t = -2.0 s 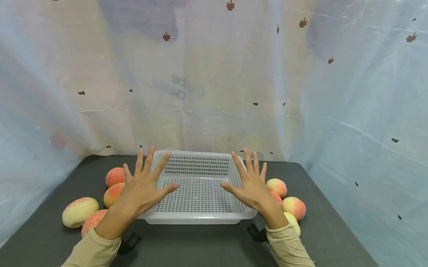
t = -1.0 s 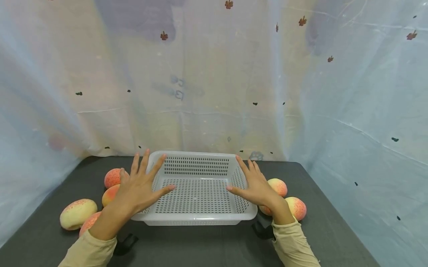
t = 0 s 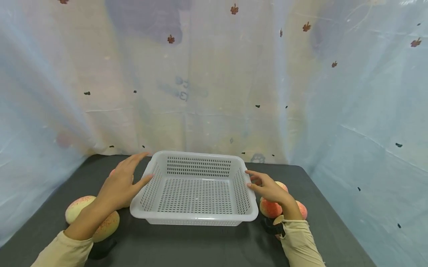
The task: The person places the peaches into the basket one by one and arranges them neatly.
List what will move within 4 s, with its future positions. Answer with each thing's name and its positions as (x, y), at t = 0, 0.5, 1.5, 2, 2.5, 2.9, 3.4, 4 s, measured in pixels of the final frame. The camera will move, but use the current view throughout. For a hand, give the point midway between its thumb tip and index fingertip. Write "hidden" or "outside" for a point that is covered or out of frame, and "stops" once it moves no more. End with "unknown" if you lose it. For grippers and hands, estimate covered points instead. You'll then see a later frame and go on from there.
pale yellow peach with pink speckles: (81, 210) (81, 210) (81, 210) (81, 210) (81, 210) (84, 209) (83, 210) (74, 199)
left hand: (148, 165) (123, 170) (80, 185) (76, 192) (76, 195) (77, 199) (74, 201) (66, 192)

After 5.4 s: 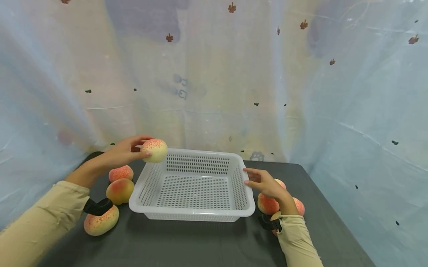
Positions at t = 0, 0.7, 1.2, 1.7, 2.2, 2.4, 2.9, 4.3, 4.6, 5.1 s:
pale yellow peach with pink speckles: (154, 151) (170, 150) (173, 156) (175, 162) (172, 168) (172, 170) (171, 173) stops
left hand: (150, 146) (167, 145) (170, 151) (172, 159) (170, 164) (170, 168) (170, 170) (153, 152) (146, 154) (129, 158)

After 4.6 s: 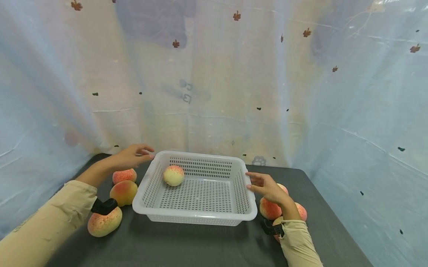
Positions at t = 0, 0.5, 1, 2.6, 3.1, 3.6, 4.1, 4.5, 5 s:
red-speckled yellow peach: (104, 221) (104, 221) (104, 221) (103, 220) (97, 206) (116, 181) (136, 170) (153, 167) (163, 177)
left hand: (151, 155) (134, 160) (117, 172) (103, 214) (99, 197) (113, 177) (136, 167) (153, 164) (162, 175)

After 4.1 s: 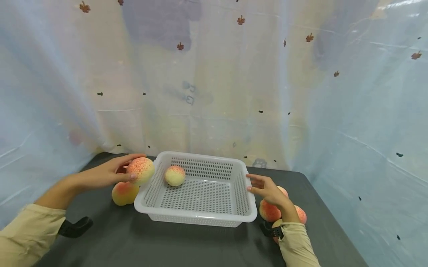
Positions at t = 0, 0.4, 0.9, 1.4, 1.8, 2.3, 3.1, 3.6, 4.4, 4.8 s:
red-speckled yellow peach: (140, 171) (157, 168) (166, 177) (167, 180) (166, 183) (167, 187) (167, 191) (183, 191) stops
left hand: (139, 167) (155, 164) (164, 175) (165, 178) (167, 181) (166, 186) (165, 189) (158, 173) (120, 170) (119, 171)

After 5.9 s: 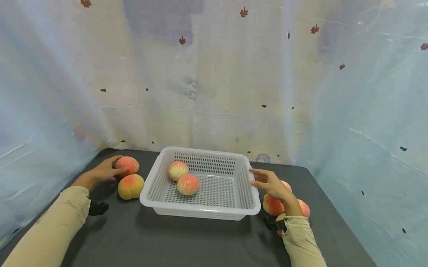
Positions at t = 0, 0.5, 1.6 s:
pink-red peach: (127, 166) (123, 153) (170, 144)
left hand: (121, 163) (118, 147) (166, 142)

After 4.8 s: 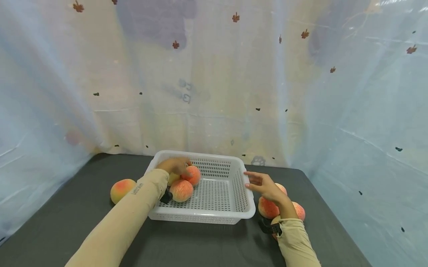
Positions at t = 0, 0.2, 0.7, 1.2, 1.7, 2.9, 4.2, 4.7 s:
yellow-orange peach: (124, 191) (124, 191) (124, 191) (124, 191) (124, 191) (123, 193) (120, 188) (117, 183)
left hand: (189, 172) (187, 170) (176, 155) (154, 147) (138, 155) (121, 189) (120, 184) (117, 179)

